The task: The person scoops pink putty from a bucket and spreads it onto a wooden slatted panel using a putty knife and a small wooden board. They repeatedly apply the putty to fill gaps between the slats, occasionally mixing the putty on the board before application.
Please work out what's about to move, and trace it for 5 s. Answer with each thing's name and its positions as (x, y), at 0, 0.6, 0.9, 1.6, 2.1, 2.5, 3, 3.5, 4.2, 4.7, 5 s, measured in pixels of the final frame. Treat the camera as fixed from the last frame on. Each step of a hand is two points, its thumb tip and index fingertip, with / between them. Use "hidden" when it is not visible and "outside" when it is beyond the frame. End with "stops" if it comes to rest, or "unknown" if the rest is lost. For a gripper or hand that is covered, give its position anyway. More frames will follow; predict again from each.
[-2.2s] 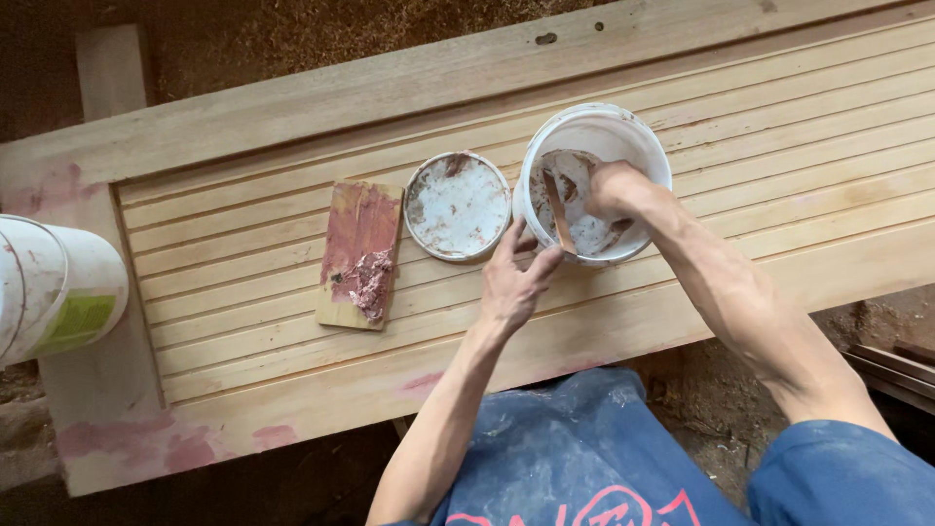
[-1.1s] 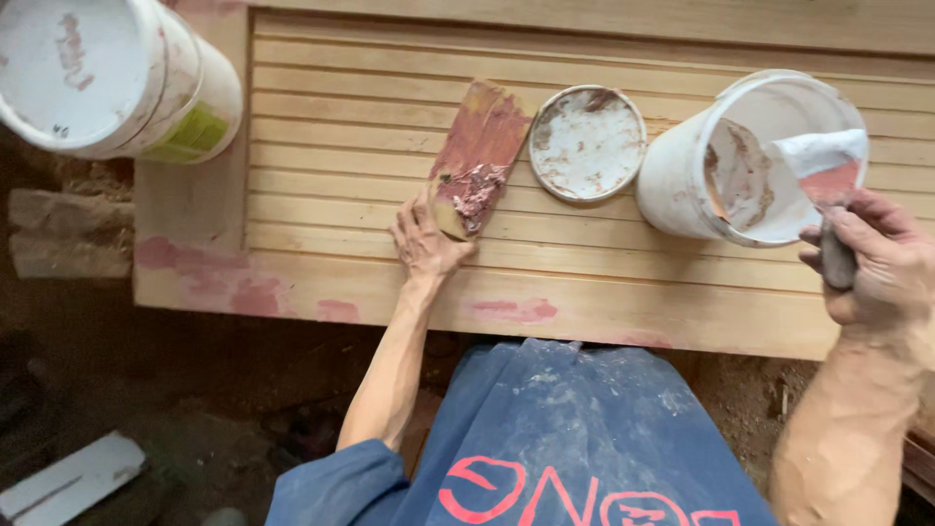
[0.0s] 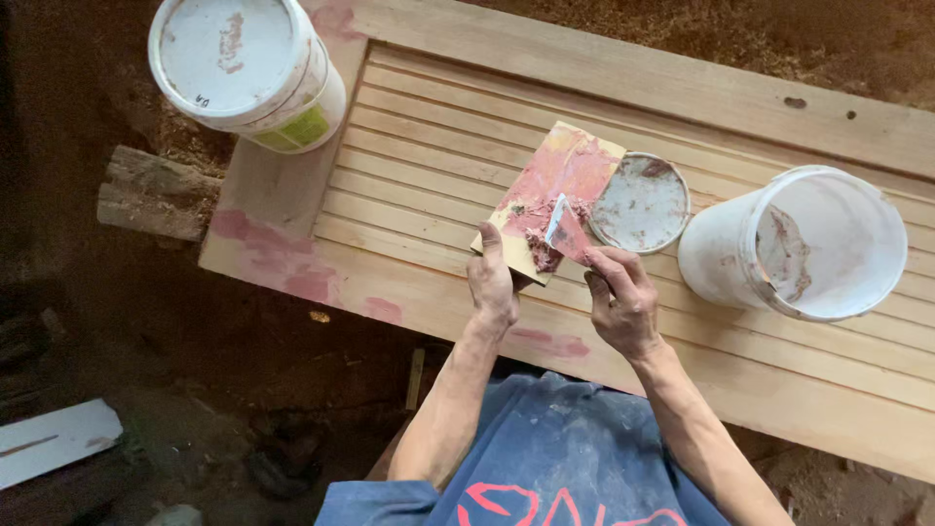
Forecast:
putty-stained wooden mixing board: (551, 202) (539, 194) (625, 160) (765, 220) (759, 229) (743, 225) (694, 199) (696, 226) (610, 196) (506, 198) (507, 198)
putty knife: (577, 241) (577, 278) (819, 283) (807, 295) (895, 287) (735, 282) (883, 270) (810, 278) (640, 276) (642, 212) (653, 227)
stained round white lid: (638, 203) (638, 203) (638, 203) (638, 203) (638, 203) (638, 203) (638, 203) (638, 203) (638, 203) (617, 191) (579, 256)
left hand: (481, 224)/(516, 231) (463, 225)/(499, 216) (515, 206)/(542, 196) (628, 239)/(650, 223) (651, 238)/(664, 223) (633, 227)/(677, 216) (601, 228)/(617, 210) (590, 244)/(624, 228) (518, 226)/(567, 212) (442, 236)/(472, 215) (446, 235)/(476, 217)
right hand: (589, 270)/(587, 252) (593, 308)/(581, 287) (805, 313)/(822, 281) (797, 283)/(785, 295) (899, 325)/(892, 289) (732, 322)/(737, 294) (877, 291)/(894, 253) (824, 281)/(803, 281) (658, 318)/(651, 296) (631, 225)/(652, 227) (629, 234)/(649, 237)

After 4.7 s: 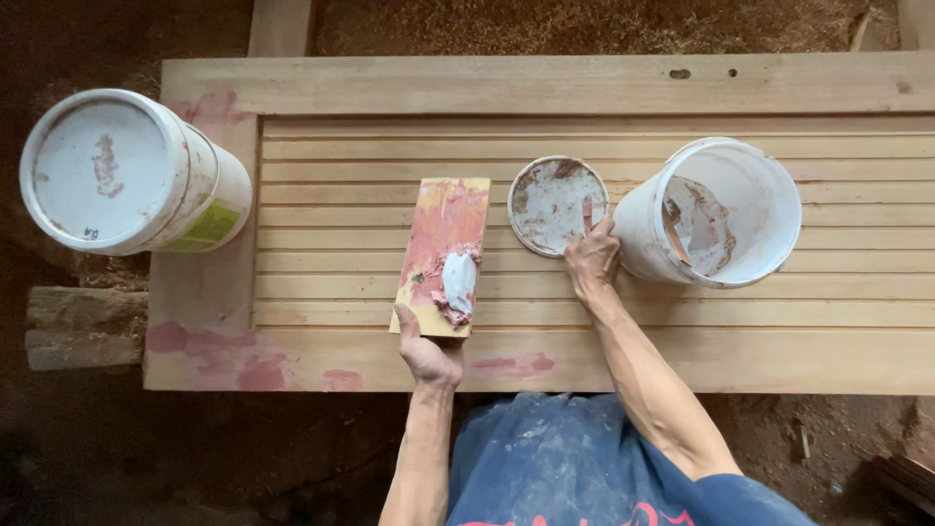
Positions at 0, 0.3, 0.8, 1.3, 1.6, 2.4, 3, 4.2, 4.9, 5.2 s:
putty-stained wooden mixing board: (443, 257) (445, 254) (493, 227) (534, 246) (496, 268) (254, 402) outside outside outside outside
putty knife: (587, 219) (602, 230) (796, 247) (790, 255) (770, 245) (511, 269) (264, 320) outside (8, 63) (155, 176)
plain white plastic bucket: (707, 213) (707, 213) (707, 213) (682, 208) (676, 198) (451, 271) (236, 395) outside outside outside
stained round white lid: (558, 206) (539, 277) (689, 237) (717, 215) (703, 205) (401, 328) (138, 443) outside outside outside
lidded white bucket with green label: (134, 172) (134, 172) (134, 172) (134, 172) (134, 172) (134, 172) (134, 172) (134, 172) (134, 172) (101, 223)
left hand: (393, 304)/(420, 271) (398, 300)/(426, 270) (434, 284)/(462, 247) (471, 299)/(502, 260) (448, 325)/(472, 284) (245, 492)/(261, 434) outside outside outside outside
right hand: (581, 234)/(600, 231) (581, 243)/(600, 241) (754, 249)/(762, 237) (760, 257)/(760, 245) (723, 231)/(716, 231) (465, 283)/(467, 243) (254, 371)/(258, 342) outside (4, 96)/(31, 95) (126, 191)/(160, 198)

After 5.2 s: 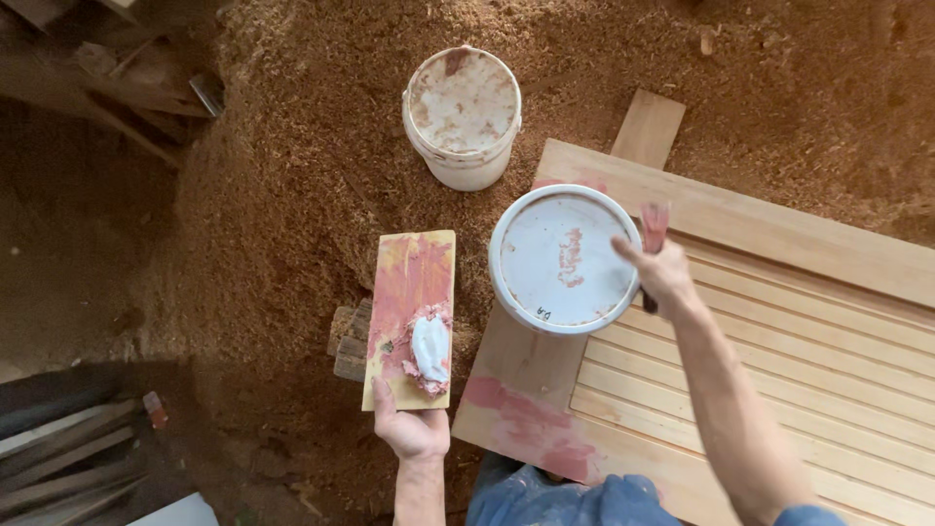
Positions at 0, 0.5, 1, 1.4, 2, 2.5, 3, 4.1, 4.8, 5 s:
putty-stained wooden mixing board: (411, 320) (413, 330) (471, 392) (475, 360) (483, 362) (482, 340) (748, 419) outside stops
putty knife: (653, 241) (713, 232) (689, 115) (634, 195) (599, 209) (571, 293) outside outside outside outside
lidded white bucket with green label: (564, 259) (619, 205) (674, 64) (625, 103) (625, 103) (625, 103) (625, 103) hidden hidden hidden
left hand: (371, 378)/(390, 341) (366, 390)/(388, 348) (436, 420)/(451, 394) (445, 425)/(456, 394) (456, 418)/(458, 382) (448, 388)/(456, 361) (695, 418)/(702, 411) outside outside outside
right hand: (617, 243)/(627, 257) (670, 208)/(667, 210) (662, 76)/(666, 88) (630, 206)/(635, 199) (598, 225)/(603, 219) (581, 309)/(574, 298) outside outside outside outside

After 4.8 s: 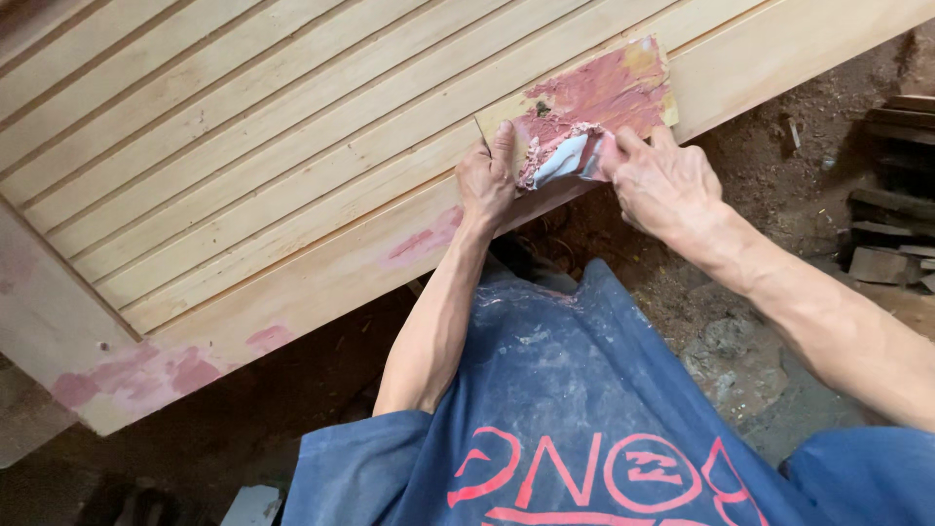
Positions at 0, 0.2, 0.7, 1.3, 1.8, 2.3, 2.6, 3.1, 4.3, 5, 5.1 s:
putty knife: (606, 158) (641, 158) (593, 169) (576, 198) (573, 230) (593, 158) (597, 212) (606, 154) (581, 192) (560, 212) (600, 195)
left hand: (507, 127)/(508, 158) (504, 122)/(509, 158) (499, 120)/(508, 172) (518, 127)/(518, 151) (518, 130)/(516, 176) (500, 125)/(513, 161) (499, 123)/(501, 164) (490, 119)/(490, 151) (493, 120)/(493, 142) (494, 121)/(494, 156) (486, 118)/(501, 146)
right hand: (630, 181)/(619, 153) (659, 191)/(639, 150) (587, 201)/(589, 169) (567, 216)/(576, 182) (594, 250)/(576, 221) (575, 193)/(584, 158) (598, 235)/(594, 209) (626, 190)/(590, 145) (581, 213)/(579, 171) (582, 240)/(559, 207) (592, 217)/(587, 174)

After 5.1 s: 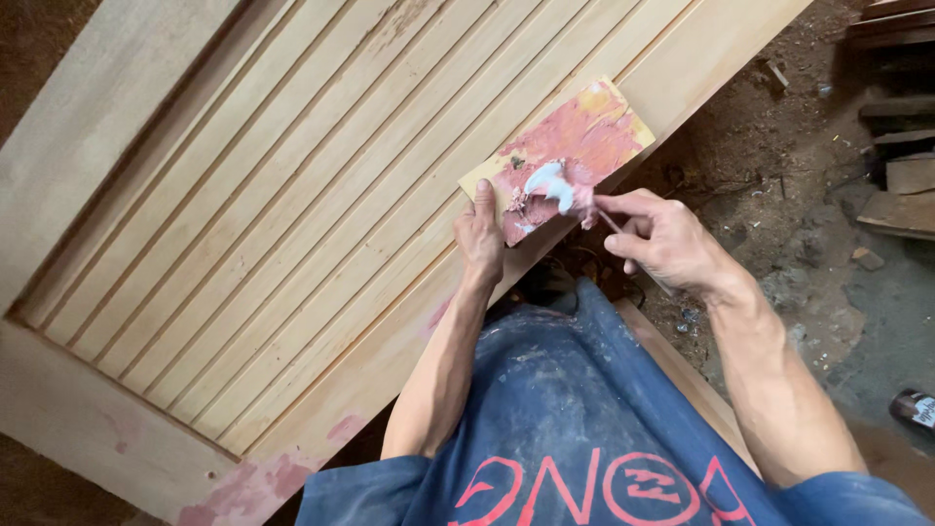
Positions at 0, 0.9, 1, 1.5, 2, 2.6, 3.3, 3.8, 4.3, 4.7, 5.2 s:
putty-stained wooden mixing board: (557, 161) (562, 147) (561, 151) (553, 156) (550, 156) (536, 148) outside outside outside stops
putty knife: (606, 219) (633, 199) (627, 186) (621, 170) (592, 159) (590, 216) (727, 116) outside outside (823, 17) outside
left hand: (482, 183)/(505, 197) (490, 170)/(504, 200) (491, 170)/(500, 205) (498, 172)/(506, 208) (481, 165)/(496, 207) (450, 178)/(479, 177) (555, 10)/outside outside outside outside outside
right hand: (605, 242)/(587, 203) (657, 219)/(631, 204) (647, 199)/(623, 187) (645, 176)/(606, 169) (614, 165)/(578, 160) (602, 239)/(579, 215) (712, 128)/(730, 112) outside outside (826, 41)/(823, 17) outside

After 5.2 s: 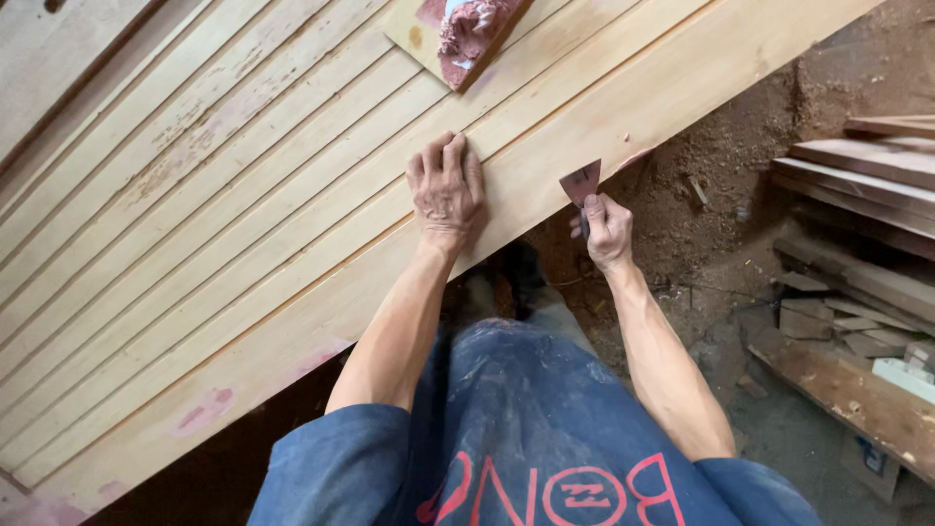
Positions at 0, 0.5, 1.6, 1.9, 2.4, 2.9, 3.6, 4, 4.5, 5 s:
putty knife: (584, 194) (617, 239) (564, 222) (632, 252) (663, 173) (558, 244) (615, 116) (608, 106) (637, 112) (564, 93)
left hand: (473, 154)/(461, 134) (480, 165)/(467, 142) (482, 172)/(468, 148) (477, 169)/(464, 147) (467, 176)/(456, 157) (463, 174)/(451, 153) (471, 160)/(457, 146) (491, 162)/(417, 82) (473, 148)/(421, 86) (468, 148)/(409, 83)
right hand: (591, 194)/(576, 206) (624, 247)/(614, 262) (569, 215)/(562, 216) (635, 247)/(651, 226) (655, 170)/(650, 167) (561, 240)/(558, 218) (610, 137)/(615, 106) (598, 129)/(601, 109) (627, 101)/(630, 99) (584, 118)/(562, 98)

